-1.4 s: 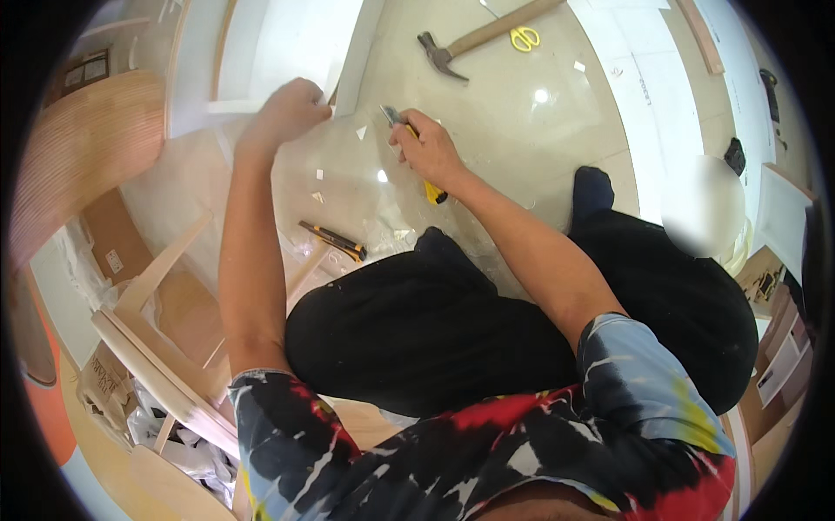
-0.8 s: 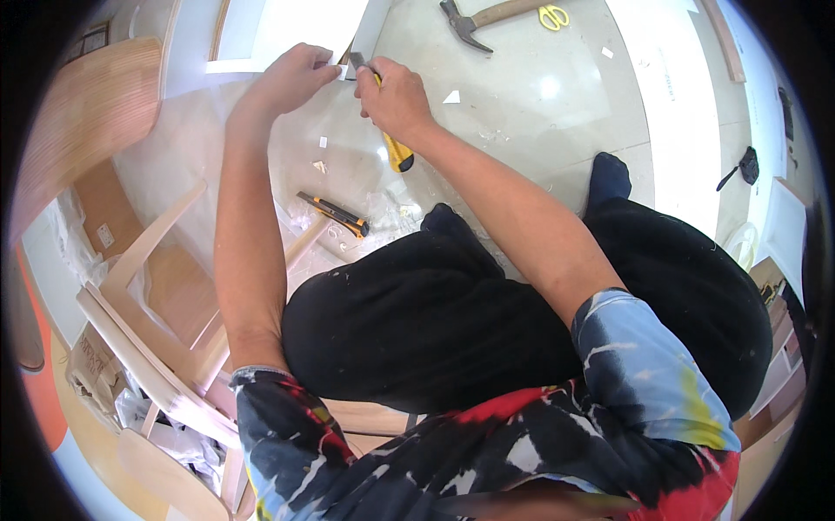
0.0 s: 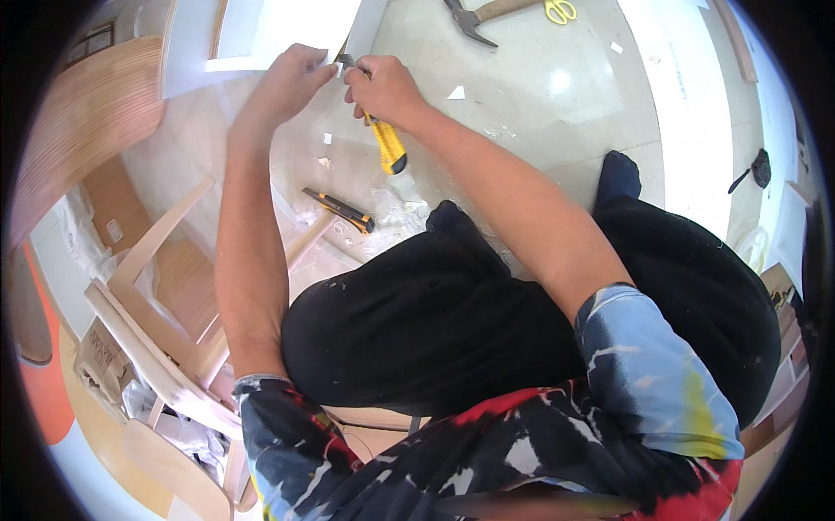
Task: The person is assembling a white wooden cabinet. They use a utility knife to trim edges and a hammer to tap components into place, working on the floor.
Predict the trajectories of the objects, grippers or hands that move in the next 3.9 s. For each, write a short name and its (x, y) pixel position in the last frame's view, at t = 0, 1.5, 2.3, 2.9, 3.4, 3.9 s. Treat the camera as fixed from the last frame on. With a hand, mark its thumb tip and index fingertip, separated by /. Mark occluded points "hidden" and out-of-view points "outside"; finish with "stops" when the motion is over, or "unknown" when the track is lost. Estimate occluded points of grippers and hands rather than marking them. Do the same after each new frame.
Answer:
yellow utility knife: (378, 125) (380, 173) (431, 106) stops
claw hammer with wooden handle: (504, 8) (504, 8) (504, 8) (504, 8) (504, 8) (523, 30)
left hand: (334, 69)/(325, 61) (311, 60)/(318, 51) (344, 50)/(330, 63) (342, 52)/(333, 55) (341, 46)/(332, 49) (322, 48)/(309, 39)
right hand: (347, 75)/(351, 89) (334, 119)/(349, 130) (344, 68)/(348, 71) (334, 68)/(343, 70) (404, 147)/(418, 135) (527, 40)/(518, 24)

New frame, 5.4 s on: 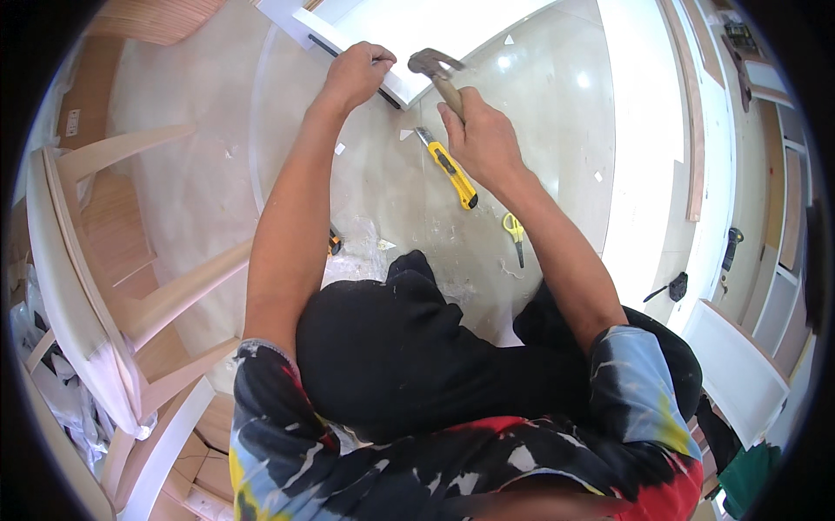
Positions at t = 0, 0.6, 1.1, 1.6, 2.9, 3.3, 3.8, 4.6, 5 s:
yellow utility knife: (447, 165) (447, 165) (447, 165) (447, 165) (447, 165) (447, 165) (450, 169) (584, 95) (585, 82)
claw hammer with wooden handle: (457, 104) (455, 119) (508, 111) (553, 154) (558, 151) (575, 155) (589, 167) stops
left hand: (389, 67)/(391, 60) (386, 64)/(389, 49) (380, 68)/(374, 50) (415, 99)/(401, 86) (374, 98)/(372, 102) (387, 102)/(390, 106) (395, 105)/(386, 103) unknown
right hand: (444, 111)/(463, 116) (439, 124)/(456, 126) (488, 116)/(498, 111) (537, 159)/(553, 150) (536, 157)/(550, 151) (556, 150)/(569, 144) (446, 198)/(454, 171) (582, 109)/(582, 97) (576, 98)/(572, 91)

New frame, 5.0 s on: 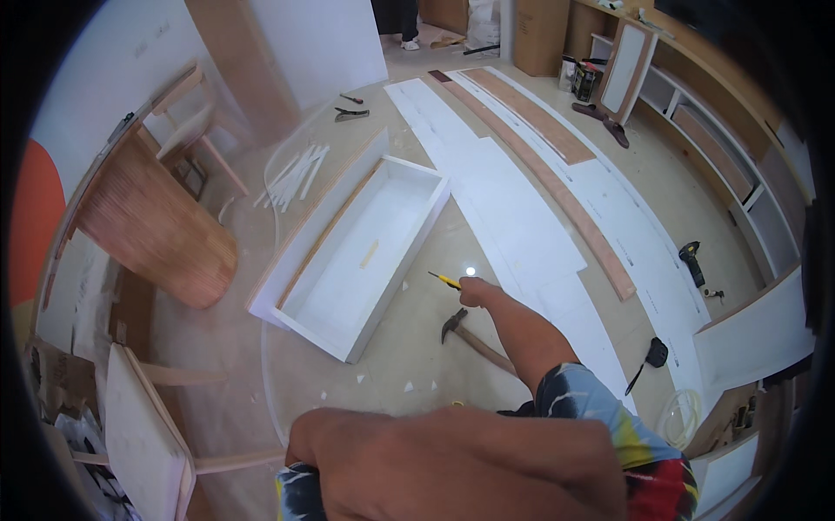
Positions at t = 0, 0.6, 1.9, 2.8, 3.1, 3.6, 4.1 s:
yellow utility knife: (457, 284) (454, 270) (504, 298) (513, 256) (496, 225) (454, 245) (472, 277)
claw hammer with wooden handle: (479, 345) (479, 345) (515, 328) (530, 341) stops
white wooden drawer: (359, 251) (356, 244) (359, 247) (361, 265) (354, 305) (352, 319) (361, 323)
left hand: outside (390, 277)/(371, 253) (388, 300)/(378, 298) (372, 332)/(365, 319) (332, 386)/(326, 373) (330, 384)/(336, 398) (318, 374)/(316, 382)
right hand: (464, 296)/(464, 291) (458, 285)/(461, 278) (506, 311)/(513, 307) (511, 264)/(517, 266) (486, 230)/(493, 235) (452, 258)/(461, 249) (474, 289)/(487, 283)

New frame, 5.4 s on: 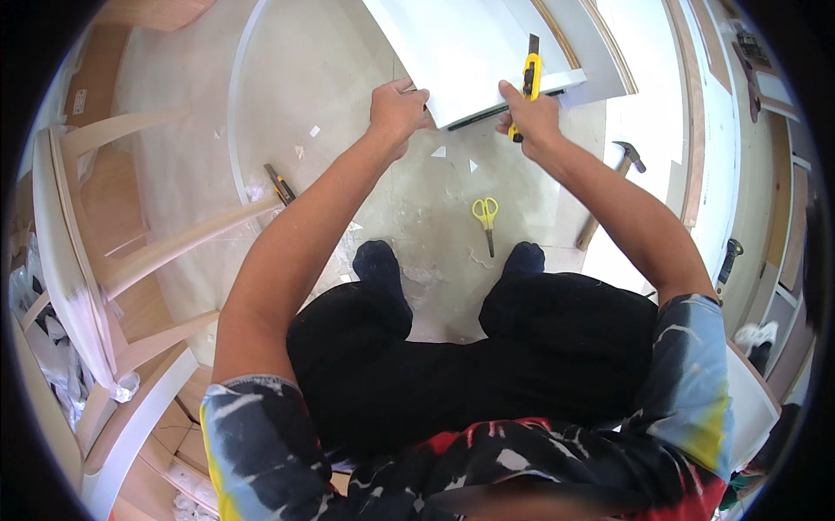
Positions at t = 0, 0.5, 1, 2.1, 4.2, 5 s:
yellow utility knife: (530, 86) (548, 175) (540, 199) (393, 157) (365, 109) (395, 137)
claw hammer with wooden handle: (608, 193) (608, 193) (608, 193) (608, 193) (615, 190) (524, 201)
left hand: (426, 94)/(417, 85) (445, 99)/(415, 99) (427, 108)/(405, 99) (383, 163)/(391, 152) (371, 123)/(357, 109) (396, 146)/(389, 141)
right hand: (500, 84)/(507, 103) (538, 182)/(543, 181) (535, 207)/(539, 203) (461, 123)/(454, 96) (597, 195)/(609, 202) (523, 227)/(532, 219)

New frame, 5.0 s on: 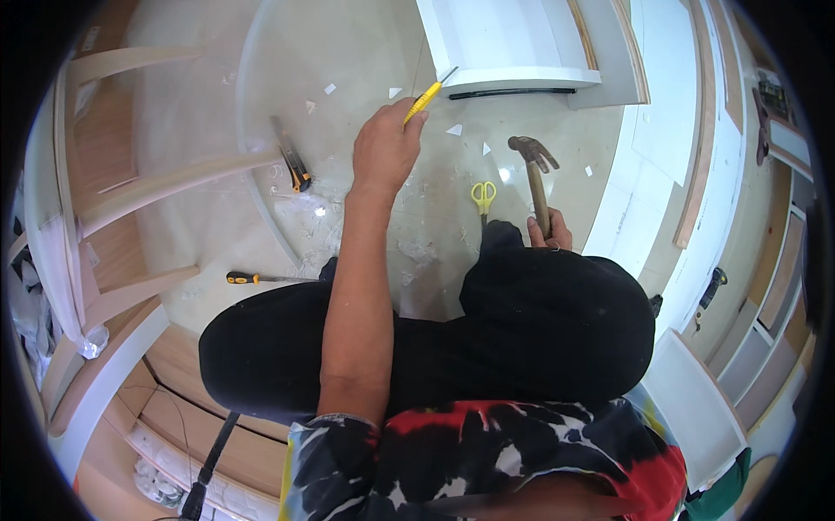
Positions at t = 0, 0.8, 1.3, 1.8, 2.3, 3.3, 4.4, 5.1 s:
yellow utility knife: (420, 104) (424, 97) (427, 97) (426, 97) (430, 97) (427, 97) (440, 111) (447, 112)
claw hammer with wooden handle: (538, 190) (524, 206) (511, 205) (511, 206) (512, 202) stops
left hand: (420, 113)/(413, 107) (425, 107)/(416, 108) (426, 109)/(415, 114) (427, 109)/(417, 118) (431, 111)/(418, 108) (427, 110)/(416, 110) (439, 131)/(428, 118) (446, 139)/(433, 119)
right hand: (529, 217)/(539, 211) (518, 233)/(527, 225) (509, 233)/(519, 224) (508, 232)/(518, 224) (508, 228)/(516, 222) (515, 226)/(526, 213) (529, 133)/(527, 122) (483, 79)/(473, 69)

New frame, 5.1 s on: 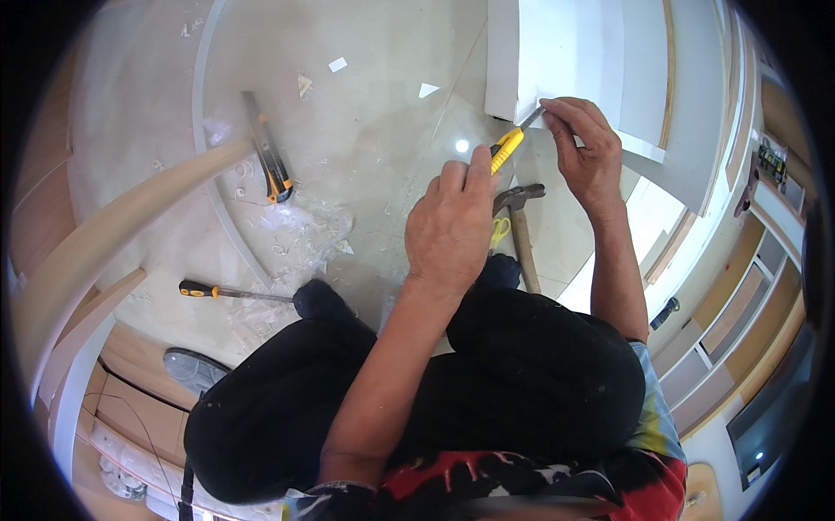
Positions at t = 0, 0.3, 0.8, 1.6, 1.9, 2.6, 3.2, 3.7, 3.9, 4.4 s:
yellow utility knife: (502, 151) (506, 151) (520, 155) (514, 155) (513, 153) (495, 145) (470, 140) (468, 141) (470, 141) (480, 144)
left hand: (493, 185)/(482, 154) (496, 187)/(482, 154) (505, 196)/(492, 157) (499, 195)/(487, 158) (497, 194)/(485, 156) (483, 173)/(474, 144) (465, 160)/(462, 132) (462, 160)/(459, 133) (465, 161)/(461, 135) (469, 164)/(462, 137)
right hand: (551, 118)/(546, 103) (551, 118)/(545, 103) (553, 117)/(548, 101) (549, 119)/(546, 104) (550, 118)/(547, 103) (540, 112)/(538, 100) stops

